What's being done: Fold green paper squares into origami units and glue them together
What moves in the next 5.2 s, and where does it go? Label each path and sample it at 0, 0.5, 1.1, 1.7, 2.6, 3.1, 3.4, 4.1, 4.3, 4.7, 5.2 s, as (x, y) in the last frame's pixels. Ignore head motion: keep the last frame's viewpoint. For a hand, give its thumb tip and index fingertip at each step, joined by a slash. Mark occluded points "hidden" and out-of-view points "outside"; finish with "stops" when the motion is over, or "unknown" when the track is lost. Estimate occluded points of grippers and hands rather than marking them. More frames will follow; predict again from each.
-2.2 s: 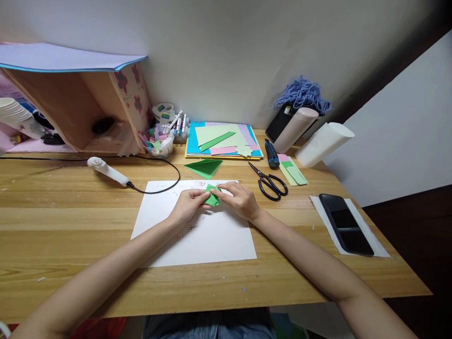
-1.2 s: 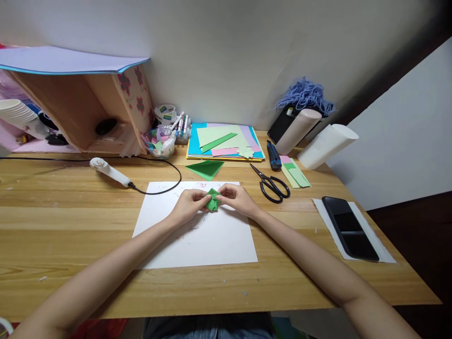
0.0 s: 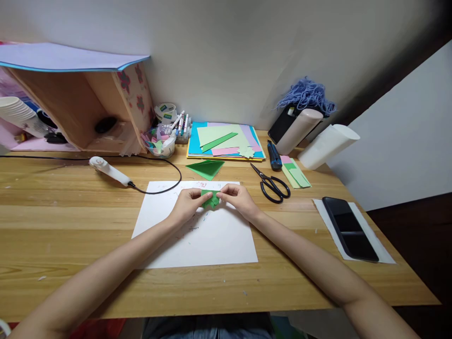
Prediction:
small folded green origami unit: (211, 200) (210, 200) (210, 200) (210, 200) (209, 195) (209, 201) (213, 193) (237, 166) stops
creased green paper square: (207, 169) (207, 169) (207, 169) (207, 169) (207, 169) (207, 169) (207, 169) (207, 169) (207, 169) (202, 167) (209, 192)
left hand: (214, 193)/(209, 204) (214, 194)/(209, 204) (214, 195)/(207, 204) (214, 196)/(209, 203) (216, 197)/(214, 197) (216, 206)/(213, 191) (212, 195)/(209, 185) (204, 190)/(205, 187) (204, 191)/(207, 188) (203, 193)/(207, 190) (200, 186)/(208, 179)
right hand: (216, 196)/(220, 197) (216, 196)/(221, 198) (213, 202)/(218, 204) (212, 204)/(216, 206) (216, 194)/(218, 205) (214, 196)/(218, 205) (219, 190)/(222, 201) (241, 166)/(242, 165) (218, 165)/(217, 161) (209, 154)/(207, 158) (219, 179)/(211, 175)

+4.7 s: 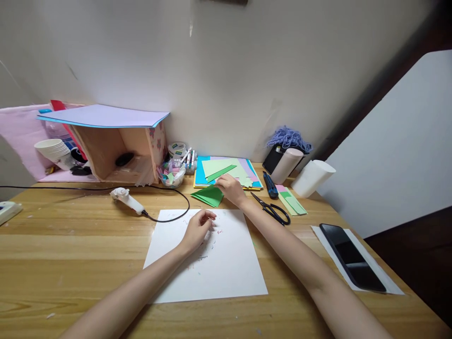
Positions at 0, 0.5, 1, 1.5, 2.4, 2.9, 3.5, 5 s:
creased green paper square: (210, 196) (219, 219) (218, 223) (222, 219) stops
left hand: (212, 221)/(216, 218) (211, 213)/(216, 207) (219, 220)/(215, 212) (223, 224)/(226, 222) (223, 222)/(221, 223) (223, 219)/(221, 222) stops
right hand: (216, 185)/(214, 188) (227, 206)/(220, 203) (235, 232)/(225, 226) (233, 219)/(231, 221) (234, 217)/(235, 220) (233, 218)/(236, 218) (235, 216)/(236, 210) (235, 214)/(239, 221)

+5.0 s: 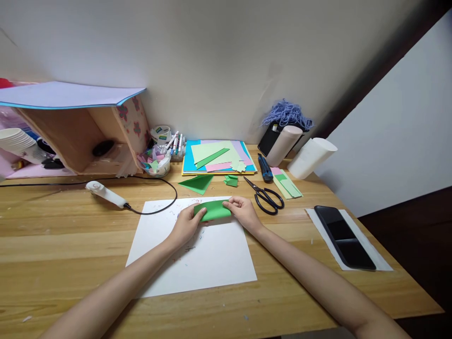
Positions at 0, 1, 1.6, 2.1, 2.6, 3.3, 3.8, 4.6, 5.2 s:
creased green paper square: (213, 210) (212, 210) (212, 215) (209, 214) (209, 215) (208, 217) (211, 215) (213, 225) (208, 216)
left hand: (207, 208)/(209, 211) (207, 208)/(209, 210) (208, 211)/(209, 211) (208, 209)/(205, 221) (206, 209)/(206, 219) (206, 210)/(207, 220) (209, 211)/(204, 222) (210, 212)/(208, 216) (202, 205)/(201, 211)
right hand: (223, 203)/(228, 209) (223, 203)/(230, 209) (221, 206)/(228, 211) (221, 203)/(218, 208) (212, 212)/(213, 219) (217, 205)/(219, 214) (215, 206)/(218, 213) (212, 213)/(214, 218) (218, 207)/(220, 210)

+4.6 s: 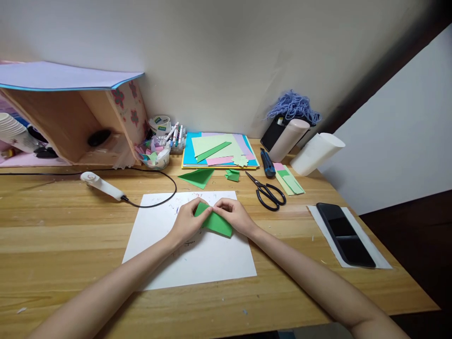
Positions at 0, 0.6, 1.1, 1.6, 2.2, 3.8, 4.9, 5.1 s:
creased green paper square: (213, 220) (208, 211) (210, 208) (208, 205) (214, 215) (212, 198) (211, 206) (210, 207)
left hand: (210, 207)/(208, 211) (202, 200)/(201, 206) (200, 198)/(200, 203) (198, 196)/(198, 199) (208, 211)/(214, 201) unknown
right hand: (213, 208)/(215, 213) (219, 201)/(220, 205) (222, 199)/(221, 200) (222, 206)/(223, 208) (222, 202)/(229, 206) (223, 202)/(223, 204) (221, 201)/(228, 203) (220, 202)/(228, 205)

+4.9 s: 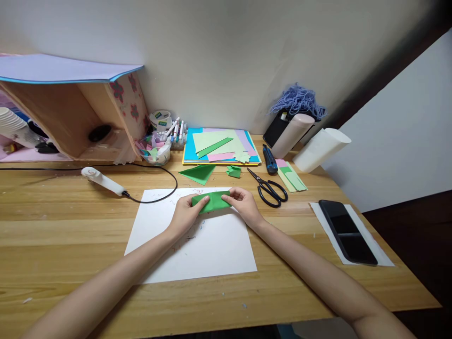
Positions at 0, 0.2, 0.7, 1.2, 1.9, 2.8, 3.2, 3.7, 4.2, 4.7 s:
right hand: (222, 197)/(228, 199) (221, 198)/(229, 201) (220, 200)/(227, 202) (222, 198)/(227, 201) (223, 195)/(224, 200) (224, 194)/(224, 200) (224, 194)/(224, 200) (223, 195)/(225, 201) (223, 195)/(221, 199) (214, 202)/(214, 211)

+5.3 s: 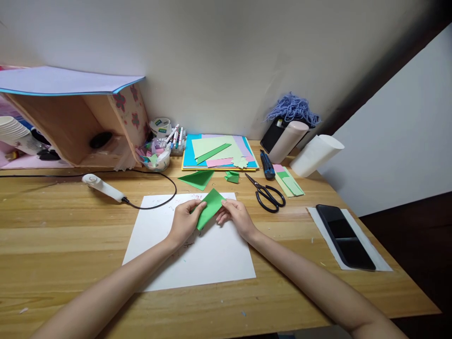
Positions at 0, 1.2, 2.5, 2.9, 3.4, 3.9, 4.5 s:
creased green paper square: (210, 208) (210, 207) (208, 199) stops
left hand: (207, 203)/(209, 208) (215, 211)/(211, 223) (196, 195)/(199, 201) (203, 199)/(198, 188) (202, 205)/(201, 189) (213, 224)/(212, 215) (212, 219)/(209, 216)
right hand: (221, 200)/(219, 211) (216, 206)/(220, 209) (223, 201)/(224, 204) (219, 211)/(232, 214) (221, 205)/(222, 192) (226, 225)/(217, 209) (223, 207)/(223, 210)

